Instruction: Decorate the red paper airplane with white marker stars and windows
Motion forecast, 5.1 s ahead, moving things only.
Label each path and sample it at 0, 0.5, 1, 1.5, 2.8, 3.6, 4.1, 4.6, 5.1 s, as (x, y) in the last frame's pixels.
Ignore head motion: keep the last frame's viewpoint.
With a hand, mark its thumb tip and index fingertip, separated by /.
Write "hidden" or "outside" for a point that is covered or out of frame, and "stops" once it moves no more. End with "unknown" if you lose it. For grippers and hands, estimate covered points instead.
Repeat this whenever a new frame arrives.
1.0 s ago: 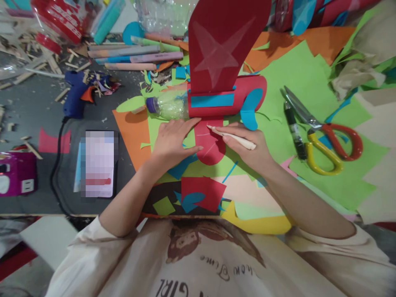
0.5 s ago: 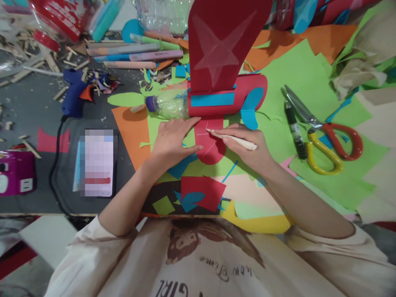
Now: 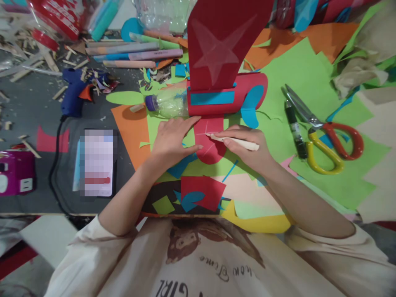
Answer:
white marker: (234, 141) (234, 145) (233, 150) (232, 154) (235, 134) (246, 141) (251, 144) (253, 145) (251, 134)
right hand: (221, 141)/(210, 141) (220, 144)/(210, 147) (218, 150)/(210, 154) (217, 154)/(210, 161) (223, 135)/(216, 130) (231, 139)/(232, 146) (238, 145)/(240, 153) (239, 145)/(243, 155) (238, 128)/(237, 134)

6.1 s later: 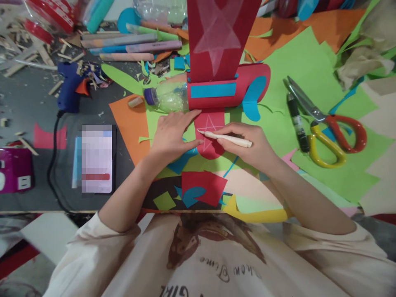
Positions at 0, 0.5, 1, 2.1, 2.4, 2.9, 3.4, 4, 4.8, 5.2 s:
white marker: (226, 138) (237, 142) (250, 146) (242, 131) (240, 122) (237, 124) (238, 129) (237, 124) (240, 123) (238, 126)
right hand: (214, 141)/(212, 141) (223, 145)/(222, 148) (235, 152)/(236, 156) (229, 129)/(224, 128) (219, 118)/(221, 120) (216, 123)/(217, 124) (217, 127)/(219, 132) (216, 123)/(218, 126) (220, 119)/(221, 122) (217, 124)/(219, 128)

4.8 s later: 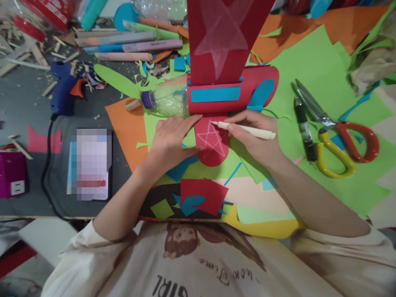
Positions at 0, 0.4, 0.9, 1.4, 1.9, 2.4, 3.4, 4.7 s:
right hand: (222, 125)/(223, 128) (219, 130)/(221, 134) (224, 125)/(226, 130) (220, 131)/(222, 136) (224, 125)/(225, 131) (224, 127)/(225, 133) stops

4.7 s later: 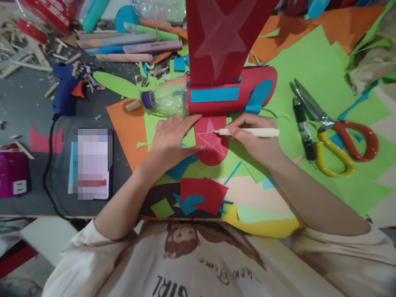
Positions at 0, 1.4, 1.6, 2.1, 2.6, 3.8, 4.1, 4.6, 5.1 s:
white marker: (247, 132) (245, 132) (248, 132) (239, 138) (237, 141) (234, 143) (238, 141) (230, 139) (238, 139)
right hand: (225, 127)/(227, 135) (222, 127)/(225, 133) (225, 124)/(228, 133) (215, 135)/(220, 140) (214, 139)/(220, 144) (214, 142)/(214, 146) (215, 139)/(217, 142) (210, 139)/(210, 141) (214, 136)/(220, 141)

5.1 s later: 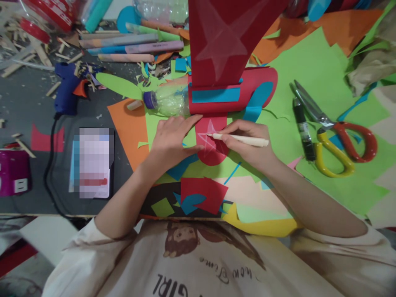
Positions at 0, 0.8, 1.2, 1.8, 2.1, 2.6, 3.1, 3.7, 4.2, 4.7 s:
white marker: (238, 139) (237, 139) (236, 140) (230, 140) (233, 141) (235, 139) (234, 141) (237, 141) stops
right hand: (214, 136)/(221, 141) (213, 137)/(218, 141) (213, 138)/(216, 142) (211, 141)/(211, 142) (212, 141)/(212, 143) (214, 138)/(215, 142) (214, 140)/(215, 143) (213, 139)/(217, 145) stops

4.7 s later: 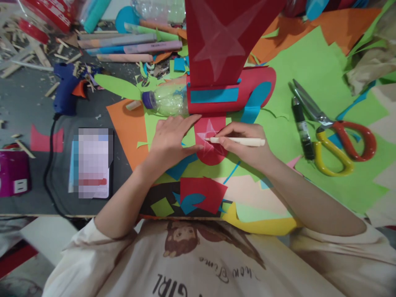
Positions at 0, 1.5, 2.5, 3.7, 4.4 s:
white marker: (236, 141) (237, 150) (240, 150) (244, 148) (238, 150)
right hand: (214, 139)/(217, 145) (213, 147)/(216, 149) (215, 147)/(220, 153) (225, 138)/(221, 150) (213, 149)/(217, 152)

